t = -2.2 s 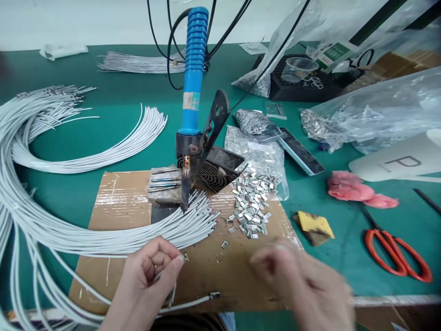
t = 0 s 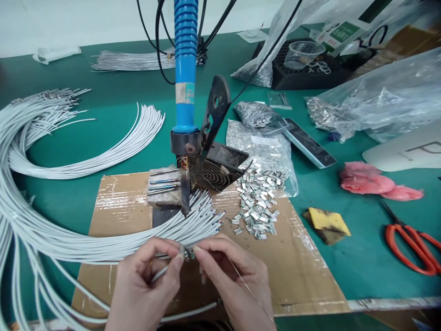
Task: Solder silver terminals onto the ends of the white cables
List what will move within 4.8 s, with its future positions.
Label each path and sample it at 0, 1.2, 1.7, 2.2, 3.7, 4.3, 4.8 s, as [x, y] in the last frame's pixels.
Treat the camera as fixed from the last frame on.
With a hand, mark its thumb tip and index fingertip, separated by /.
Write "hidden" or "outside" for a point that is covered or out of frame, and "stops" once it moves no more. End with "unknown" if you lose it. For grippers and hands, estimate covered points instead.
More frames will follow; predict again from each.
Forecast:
white cable: [161, 273] [163, 265] [160, 254] [159, 252] [163, 265] [163, 257] [161, 248]
small silver terminal: [191, 253] [192, 248] [189, 235] [183, 235] [190, 248] [192, 239] [189, 229]
thin solder wire: [245, 284] hidden [197, 253] [243, 269] [236, 275] [208, 255] [190, 242]
left hand: [191, 257]/[179, 265] [191, 251]/[179, 260] [177, 234]/[174, 247] [180, 233]/[174, 244] [191, 252]/[180, 259] [187, 245]/[178, 250] [181, 229]/[175, 241]
right hand: [194, 248]/[193, 257] [221, 243]/[205, 223] [204, 244]/[216, 274] [205, 232]/[208, 252] [192, 239]/[186, 247] [220, 237]/[206, 222] [208, 238]/[208, 260]

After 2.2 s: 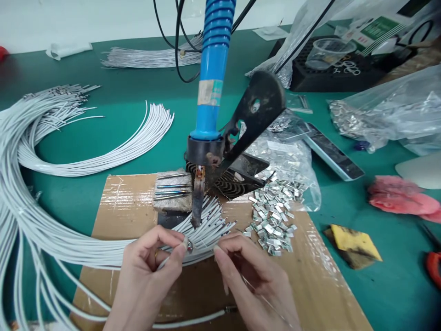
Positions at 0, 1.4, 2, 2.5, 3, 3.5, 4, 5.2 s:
white cable: [164, 263] [168, 280] [168, 269] [166, 259] [167, 251] [167, 246] stops
small silver terminal: [190, 246] [198, 262] [200, 251] [197, 240] [196, 231] stops
thin solder wire: [258, 294] [252, 303] [219, 274] [199, 256] [260, 298] [261, 293] [263, 293] [263, 297]
left hand: [187, 244]/[180, 255] [199, 267]/[187, 274] [195, 258]/[184, 263] [188, 240]/[181, 252] [187, 227]/[182, 242] [187, 223]/[184, 236] stops
right hand: [215, 245]/[217, 268] [201, 254]/[194, 262] [232, 254]/[216, 234] [218, 254]/[219, 279] [215, 243]/[221, 267] [215, 238]/[221, 259] [216, 238]/[222, 260] [215, 237]/[218, 258]

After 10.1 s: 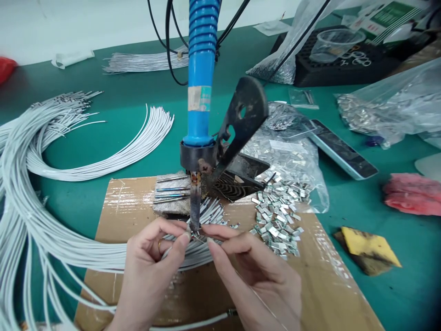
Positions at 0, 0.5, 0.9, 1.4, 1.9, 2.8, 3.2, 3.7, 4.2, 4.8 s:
thin solder wire: [262, 302] [261, 300] [260, 298] [257, 295] [256, 295] [255, 296] [249, 294] [247, 293] stops

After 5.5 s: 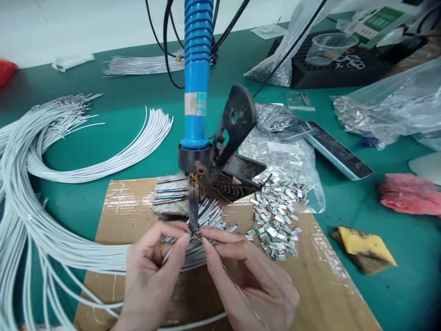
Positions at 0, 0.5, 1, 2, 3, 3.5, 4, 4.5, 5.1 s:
white cable: [167, 257] [167, 257] [172, 264] [210, 306] [207, 310] [208, 312] outside [196, 284] [225, 312]
white cable with silver terminal: [201, 323] [201, 323] [201, 323] [201, 323] [201, 323] [201, 323] [201, 323] [201, 323] [218, 303]
small silver terminal: [196, 235] [196, 235] [198, 243] [217, 291] [217, 296] [220, 294] outside [230, 269] [241, 301]
thin solder wire: [243, 295] [243, 295] [252, 301] [263, 328] [258, 320] [282, 328] [322, 299] [320, 295] [326, 324]
left hand: [192, 234]/[189, 244] [193, 234]/[189, 245] [194, 242]/[188, 255] [208, 288]/[200, 297] [212, 292]/[200, 309] [207, 289]/[196, 309] outside [162, 281]/[174, 282] [200, 299]/[211, 303]
right hand: [209, 243]/[208, 259] [210, 244]/[207, 260] [219, 242]/[217, 251] [214, 268]/[215, 296] [207, 266]/[209, 291] [246, 257]/[208, 279] [348, 278]/[281, 282] [327, 267]/[271, 275] [267, 258]/[249, 270]

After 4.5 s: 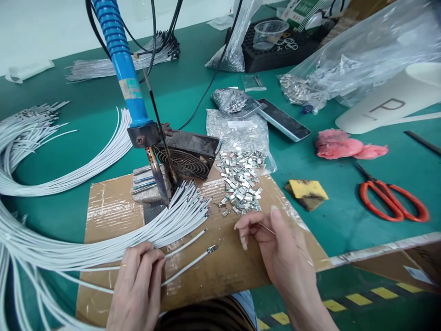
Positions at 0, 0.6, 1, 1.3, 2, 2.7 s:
white cable: [178, 249] [199, 261] [199, 261] [199, 261] hidden hidden
white cable with silver terminal: [189, 267] [202, 263] [203, 270] [210, 277] [175, 264] [174, 263]
small silver terminal: [205, 231] [212, 250] [212, 250] [212, 250] hidden hidden
thin solder wire: [269, 230] [274, 248] [247, 258] [246, 270] [222, 261] [223, 267]
left hand: [154, 260]/[164, 258] [189, 266]/[198, 266] [189, 271]/[204, 274] [198, 276]/[208, 290] [179, 256]/[182, 275] [179, 258]/[175, 276]
right hand: [270, 207]/[238, 227] [231, 214]/[222, 230] [212, 240]/[224, 266] [205, 255]/[233, 291] [181, 257]/[175, 257] [184, 257]/[177, 258]

